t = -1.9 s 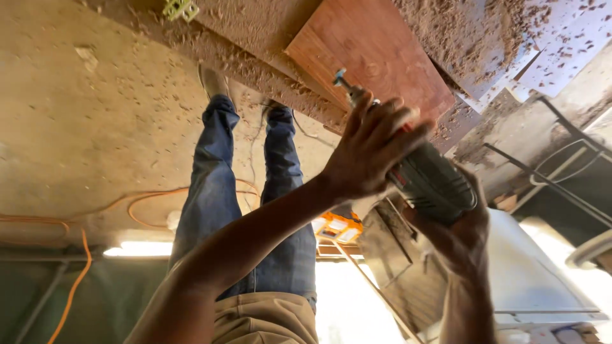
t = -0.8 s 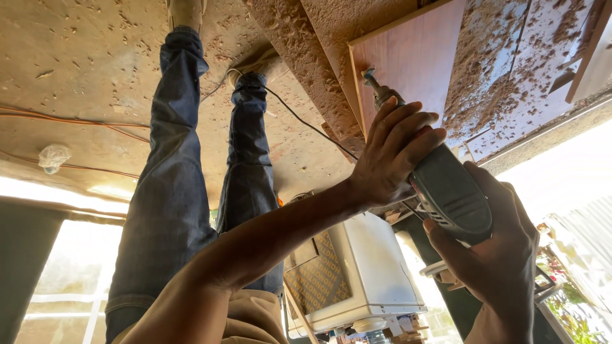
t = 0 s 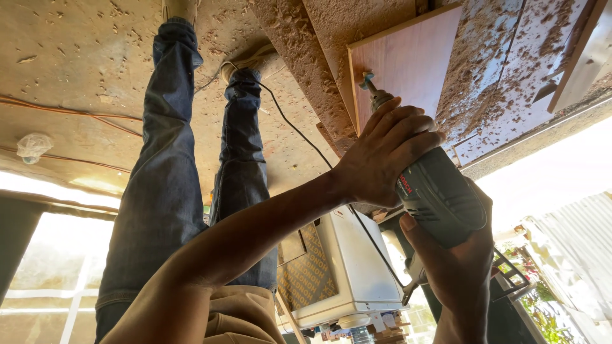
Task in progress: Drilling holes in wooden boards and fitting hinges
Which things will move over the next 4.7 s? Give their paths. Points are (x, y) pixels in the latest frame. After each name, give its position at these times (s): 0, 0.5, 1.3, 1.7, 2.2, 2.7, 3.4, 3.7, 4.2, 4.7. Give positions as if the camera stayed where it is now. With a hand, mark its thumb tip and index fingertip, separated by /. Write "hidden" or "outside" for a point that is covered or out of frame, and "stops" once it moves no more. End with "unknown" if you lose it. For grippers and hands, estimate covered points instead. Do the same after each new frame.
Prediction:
dark green Bosch corded drill: (427, 179) (426, 178) (427, 179) (426, 180) (425, 179) (415, 177) (417, 175) (421, 171) (427, 167) (433, 164)
left hand: (427, 184)/(439, 137) (423, 179)/(439, 140) (424, 184)/(438, 141) (424, 184)/(438, 140) (427, 188)/(437, 140) (426, 187)/(421, 142) (416, 195)/(432, 146) (424, 180)/(437, 135) (427, 174)/(441, 130) (434, 170)/(442, 129)
right hand: (408, 222)/(452, 183) (403, 220)/(448, 184) (405, 221)/(452, 184) (407, 219)/(451, 184) (404, 220)/(451, 184) (404, 222)/(448, 177) (394, 227)/(426, 189) (402, 224)/(434, 189) (410, 220)/(440, 185) (414, 219)/(440, 190)

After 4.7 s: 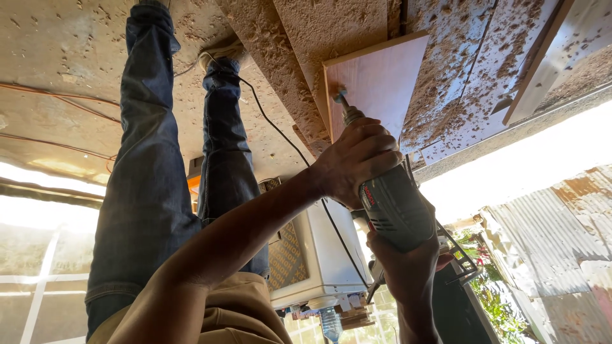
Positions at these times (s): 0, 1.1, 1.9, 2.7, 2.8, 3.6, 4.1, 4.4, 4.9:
dark green Bosch corded drill: (388, 187) (385, 181) (389, 178) (380, 181) (382, 180) (382, 172) (366, 175) (357, 177) (361, 175)
left hand: (388, 194)/(397, 160) (389, 184)/(395, 153) (385, 188)/(394, 146) (382, 181)/(377, 157) (384, 182)/(379, 157) (381, 185)/(376, 140) (364, 193)/(359, 144) (359, 181)/(348, 149) (365, 178)/(350, 145)
right hand: (370, 234)/(394, 209) (376, 235)/(404, 185) (390, 228)/(418, 175) (384, 230)/(406, 177) (388, 228)/(409, 176) (388, 226)/(408, 168) (372, 230)/(392, 169) (363, 233)/(386, 172) (365, 232)/(385, 166)

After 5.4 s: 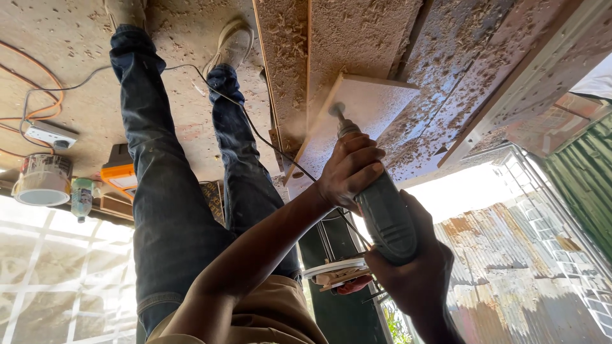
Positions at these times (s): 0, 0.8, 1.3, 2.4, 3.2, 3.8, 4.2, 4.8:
dark green Bosch corded drill: (381, 199) (372, 211) (379, 212) (405, 198) (383, 209) (383, 209) (384, 207) (376, 210)
reddish-brown wooden board: (361, 117) (361, 117) (361, 117) (265, 108) (261, 112) stops
left hand: (376, 210)/(377, 170) (377, 214)/(380, 183) (342, 201)/(354, 167) (232, 60)/(189, 76) (231, 69)/(188, 73) stops
right hand: (378, 252)/(402, 195) (366, 259)/(398, 208) (367, 250)/(401, 213) (399, 240)/(416, 211) (374, 245)/(400, 210) (376, 247)/(403, 211) (377, 246)/(403, 211) (368, 251)/(398, 211)

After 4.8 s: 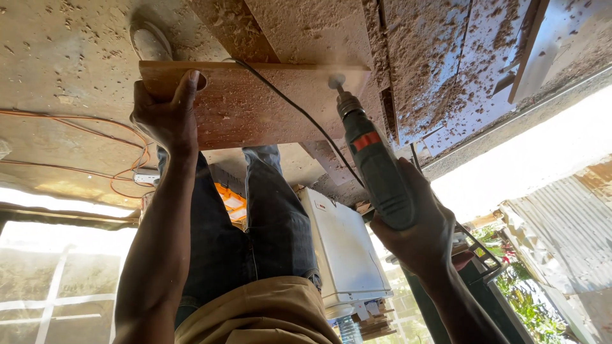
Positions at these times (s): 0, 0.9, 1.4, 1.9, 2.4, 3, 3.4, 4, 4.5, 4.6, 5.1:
dark green Bosch corded drill: (377, 167) (407, 152) (381, 171) (397, 154) (398, 153) (393, 153) (397, 150) (391, 149) (401, 148) (398, 150) (394, 155)
right hand: (380, 216)/(402, 163) (404, 198)/(422, 159) (375, 212)/(401, 171) (397, 203)/(417, 155) (399, 199)/(422, 152) (399, 201)/(421, 149) (395, 199)/(422, 155) (396, 198)/(418, 144) (403, 195)/(425, 141) (403, 195)/(426, 143) (393, 200)/(418, 155)

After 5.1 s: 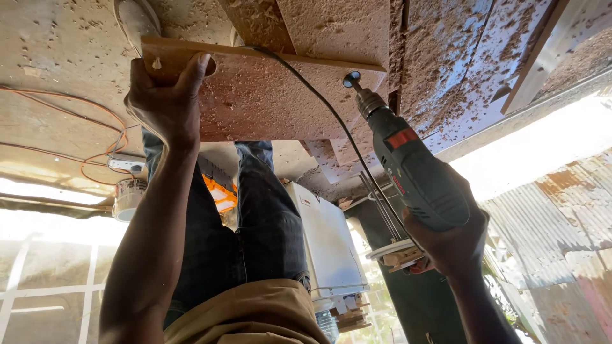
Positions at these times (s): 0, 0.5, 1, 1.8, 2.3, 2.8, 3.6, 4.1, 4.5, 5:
dark green Bosch corded drill: (413, 164) (412, 167) (411, 170) (371, 243) (364, 161) (368, 67) (369, 46) stops
reddish-brown wooden board: (265, 96) (267, 98) (271, 102) (352, 98) (437, 133) (380, 95) (449, 124) (410, 126) (352, 117) (358, 122)
metal cabinet hinge: hidden hidden hidden outside outside outside outside outside (370, 101) (369, 84)
left hand: (202, 54)/(164, 83) (203, 52)/(166, 82) (203, 54)/(170, 75) (273, 134)/(262, 122) (372, 179)/(349, 140) (401, 84)/(381, 23) outside (395, 55)/(391, 24) (371, 114)/(381, 115) (368, 92)/(385, 97)
right hand: (410, 211)/(440, 166) (407, 211)/(438, 168) (402, 211)/(438, 164) (359, 282)/(349, 266) (341, 196)/(329, 185) (335, 154)/(325, 156) (385, 173)/(395, 175) (372, 191)/(368, 189) (329, 179)/(324, 175) (343, 183)/(337, 172)

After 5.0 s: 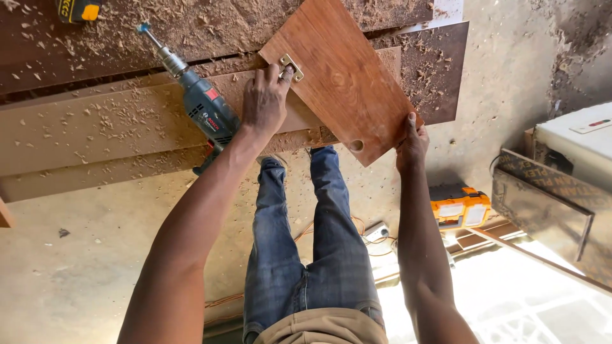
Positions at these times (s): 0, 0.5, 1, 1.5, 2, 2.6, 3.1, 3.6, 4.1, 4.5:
dark green Bosch corded drill: (208, 108) (208, 108) (208, 108) (208, 108) (206, 102) (318, 133) (321, 124) (273, 95) (285, 94) (283, 79)
reddish-brown wooden board: (341, 76) (341, 77) (342, 76) (338, 81) (334, 59) stops
metal cabinet hinge: (291, 68) (291, 67) (293, 65) (254, 44) (206, 20) stops
left hand: (275, 84)/(287, 65) (280, 79)/(288, 63) (287, 80)/(290, 66) (231, 56)/(236, 31) (222, 95)/(182, 92) (296, 104)/(313, 122) (290, 95)/(320, 111) (234, 86)/(237, 80) (246, 83)/(279, 79) (244, 70)/(275, 64)
right hand: (413, 115)/(408, 111) (413, 114)/(409, 111) (415, 112)/(410, 108) (431, 118)/(425, 128) (253, 160)/(263, 149) (321, 174)/(335, 130) (333, 165)/(341, 110) (301, 128)/(303, 78) (306, 128)/(301, 74) (301, 111)/(295, 60)

